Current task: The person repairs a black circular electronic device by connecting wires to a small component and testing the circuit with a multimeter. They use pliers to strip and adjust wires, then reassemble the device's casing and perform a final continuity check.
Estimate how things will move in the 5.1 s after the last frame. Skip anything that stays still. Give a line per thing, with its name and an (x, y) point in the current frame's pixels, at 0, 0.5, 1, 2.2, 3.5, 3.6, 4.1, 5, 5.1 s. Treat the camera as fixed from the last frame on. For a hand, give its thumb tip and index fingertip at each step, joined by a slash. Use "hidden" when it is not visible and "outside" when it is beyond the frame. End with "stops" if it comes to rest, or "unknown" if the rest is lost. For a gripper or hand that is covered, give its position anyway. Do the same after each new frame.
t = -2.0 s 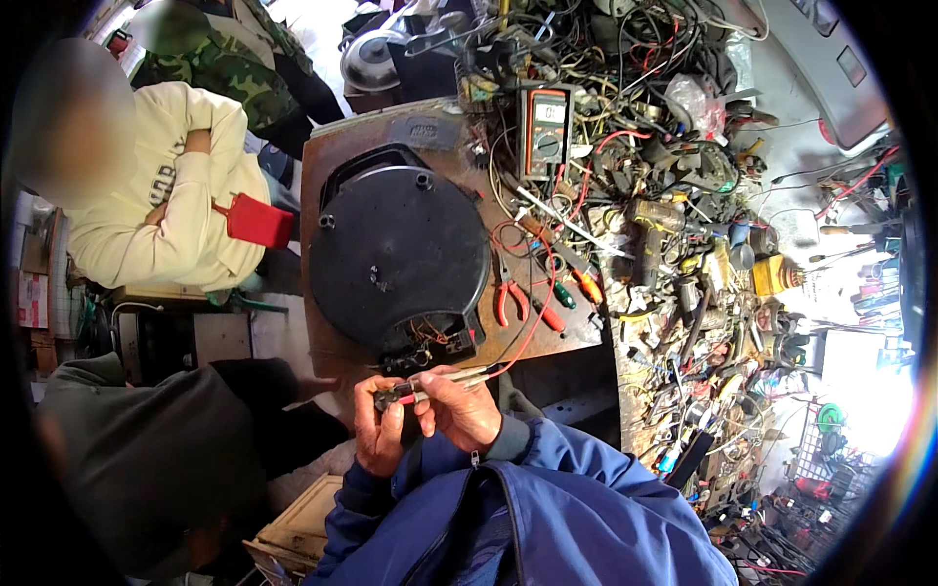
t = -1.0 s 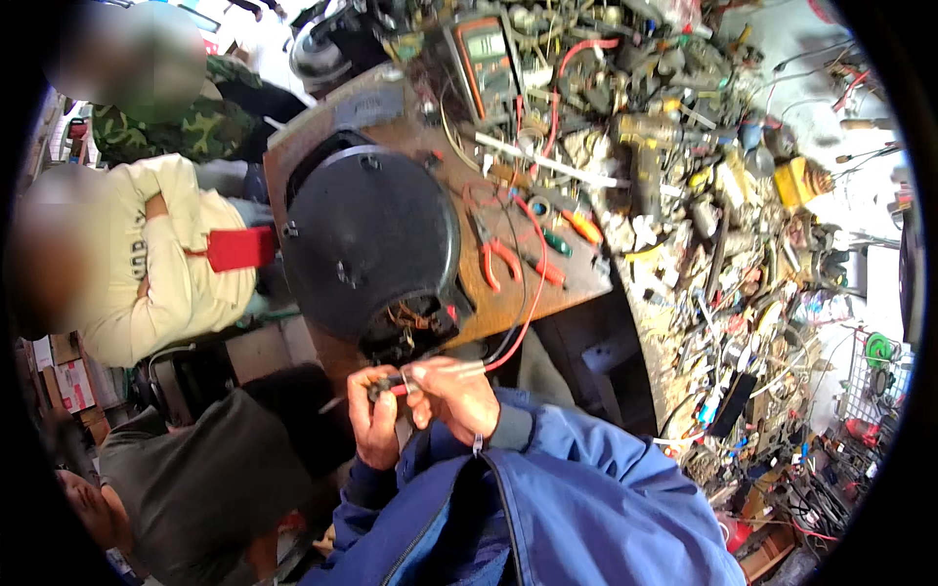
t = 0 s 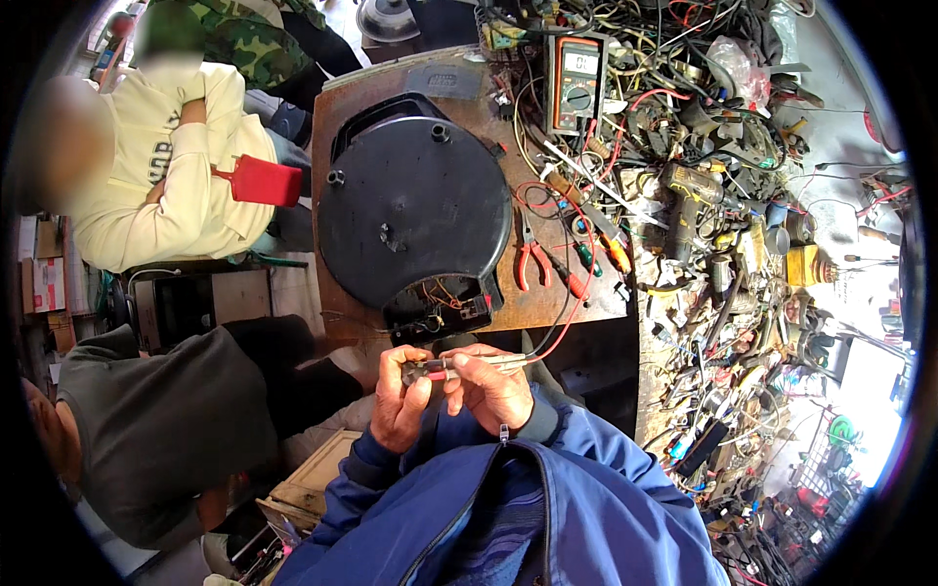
power plug with black cord: (413, 371) (425, 388) (418, 385) (414, 381) (375, 383) stops
pair of multimeter test probes: (475, 365) (483, 377) (482, 373) (478, 366) (438, 363) (439, 361) (443, 361) stops
left hand: (421, 381)/(420, 360) (445, 400)/(432, 371) (436, 395)/(425, 369) (426, 387)/(417, 370) (385, 389)/(378, 371) (385, 384)/(376, 368) stops
right hand: (463, 357)/(449, 356) (468, 369)/(452, 370) (463, 366)/(446, 366) (466, 362)/(444, 363) (481, 326)/(490, 305) stops

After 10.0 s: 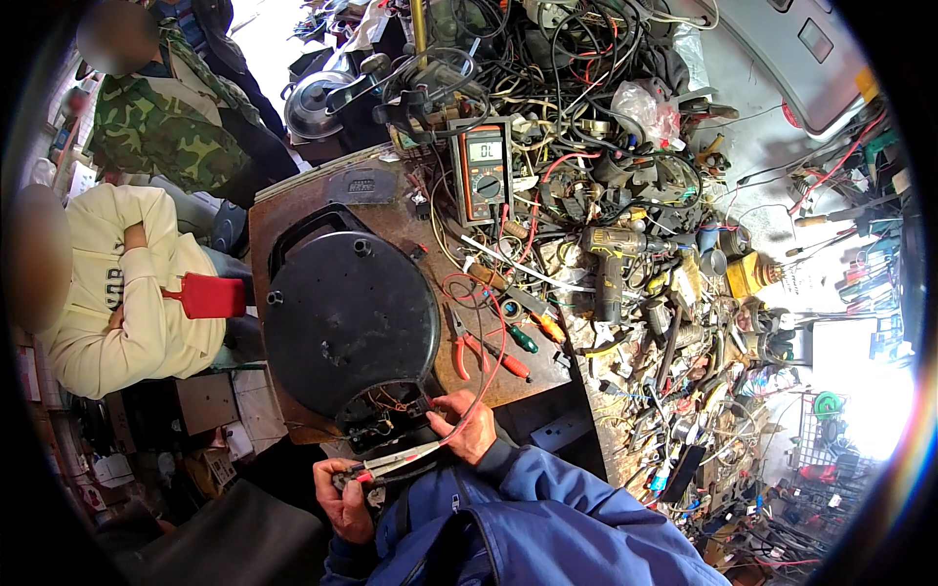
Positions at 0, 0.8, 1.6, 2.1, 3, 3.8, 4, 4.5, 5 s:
power plug with black cord: (342, 479) (342, 479) (343, 483) (350, 490) (324, 457) (334, 418) (346, 418) (361, 429) (354, 436)
pair of multimeter test probes: (399, 460) (401, 461) (401, 463) (410, 473) (563, 294) (506, 286) stops
wooden-handled knife: (507, 287) (507, 287) (507, 287) (507, 287) (507, 287) (517, 321) (528, 384) (438, 468) (487, 431)
left hand: (358, 481)/(348, 470) (355, 479)/(347, 469) (358, 480)/(350, 470) (361, 490)/(354, 477) (338, 465)/(317, 426) (296, 404)/(345, 399) (310, 402)/(354, 400) (322, 428)/(361, 413) (316, 431)/(359, 413)
right hand: (430, 417)/(436, 401) (436, 413)/(440, 403) (435, 412)/(438, 398) (439, 408)/(441, 394) (620, 283)/(598, 280) (535, 358)/(539, 352) (481, 404)/(480, 390) (389, 452)/(389, 444) (430, 408)/(432, 398)

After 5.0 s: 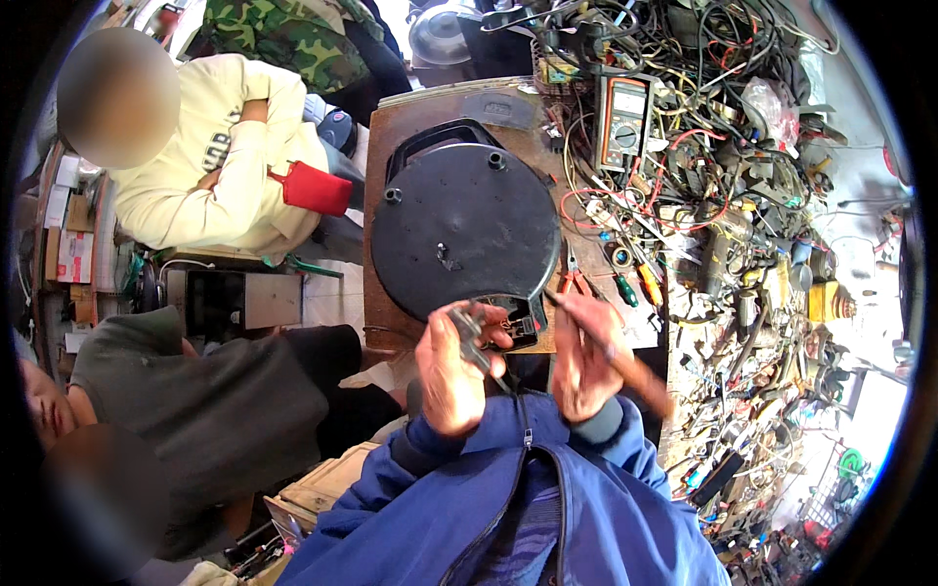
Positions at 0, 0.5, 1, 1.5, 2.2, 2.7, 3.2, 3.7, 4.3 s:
power plug with black cord: (467, 330) (477, 320) (474, 302) (469, 302) (455, 309) (453, 311) (452, 318) (451, 322) (451, 341)
wooden-handled knife: (608, 349) (578, 335) (525, 380) (519, 381) (516, 382) (524, 375) (603, 314) (574, 306) (576, 348)
left hand: (433, 314)/(477, 309) (438, 302)/(480, 294) (438, 301)/(478, 285) (435, 305)/(470, 283) (415, 308)/(464, 292) (414, 308)/(469, 295) (416, 301)/(466, 295) (432, 318)/(450, 282) (441, 352)/(451, 313)
right hand: (554, 316)/(563, 304) (531, 306)/(540, 292) (495, 344)/(501, 324) (487, 349)/(491, 323) (474, 354)/(485, 328) (481, 345)/(492, 327) (546, 294)/(549, 284) (514, 315)/(502, 308) (532, 313)/(536, 299)

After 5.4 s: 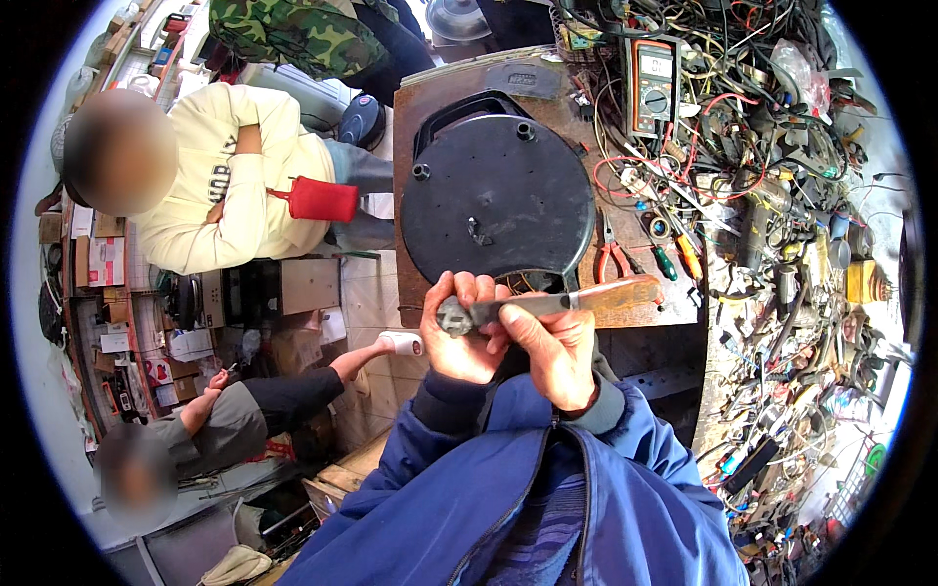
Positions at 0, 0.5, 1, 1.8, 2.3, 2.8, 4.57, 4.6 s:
power plug with black cord: (454, 316) (453, 321) (453, 315) (473, 326) (460, 338) (462, 326) (477, 309) (478, 310)
wooden-handled knife: (567, 300) (552, 328) (555, 305) (577, 334) (623, 355) (568, 339) (595, 295) (592, 298)
left hand: (443, 270)/(460, 310) (443, 274)/(459, 312) (439, 274)/(460, 308) (441, 308)/(468, 303) (419, 316)/(451, 310) (417, 298)/(457, 300) (435, 282)/(463, 283) (436, 281)/(464, 282)
right hand: (509, 312)/(494, 322) (490, 333)/(482, 331) (500, 342)/(494, 344) (508, 330)/(507, 320) (567, 296)/(574, 280) (499, 339)/(498, 325) (536, 303)/(520, 297) (532, 305)/(517, 298)

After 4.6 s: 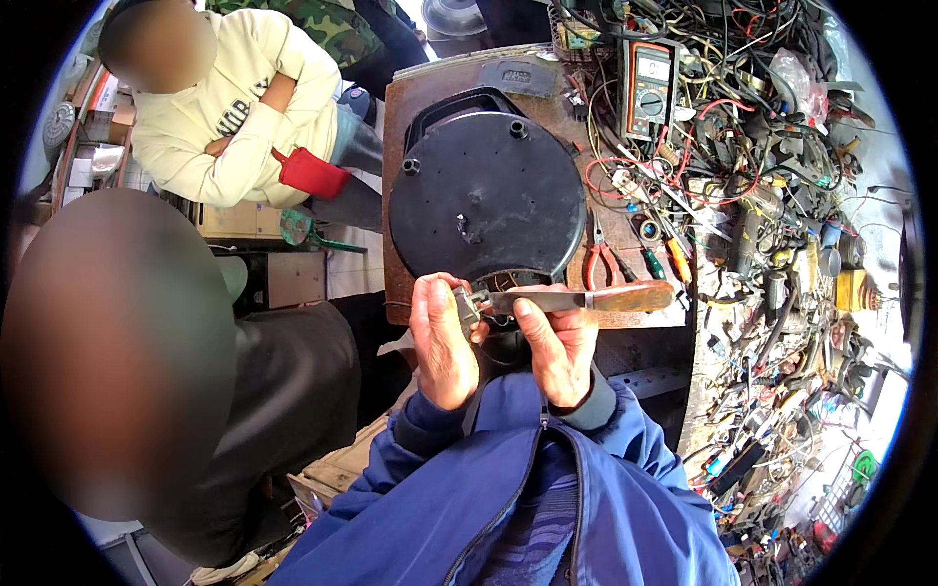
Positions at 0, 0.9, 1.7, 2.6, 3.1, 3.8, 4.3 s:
power plug with black cord: (467, 309) (466, 318) (463, 321) (457, 327) (459, 331) (466, 326) (474, 324)
wooden-handled knife: (583, 300) (565, 309) (561, 315) (557, 330) (571, 326) (562, 326) (588, 315)
left hand: (426, 279)/(454, 280) (435, 296)/(461, 297) (430, 301)/(455, 301) (421, 307)/(448, 307) (418, 308)/(452, 310) (426, 304)/(459, 307) (436, 298)/(470, 305)
right hand: (523, 305)/(508, 298) (500, 317)/(494, 309) (495, 324)/(489, 314) (492, 329)/(488, 319) (510, 325)/(501, 313) (499, 325)/(493, 314) (523, 317)/(514, 303)

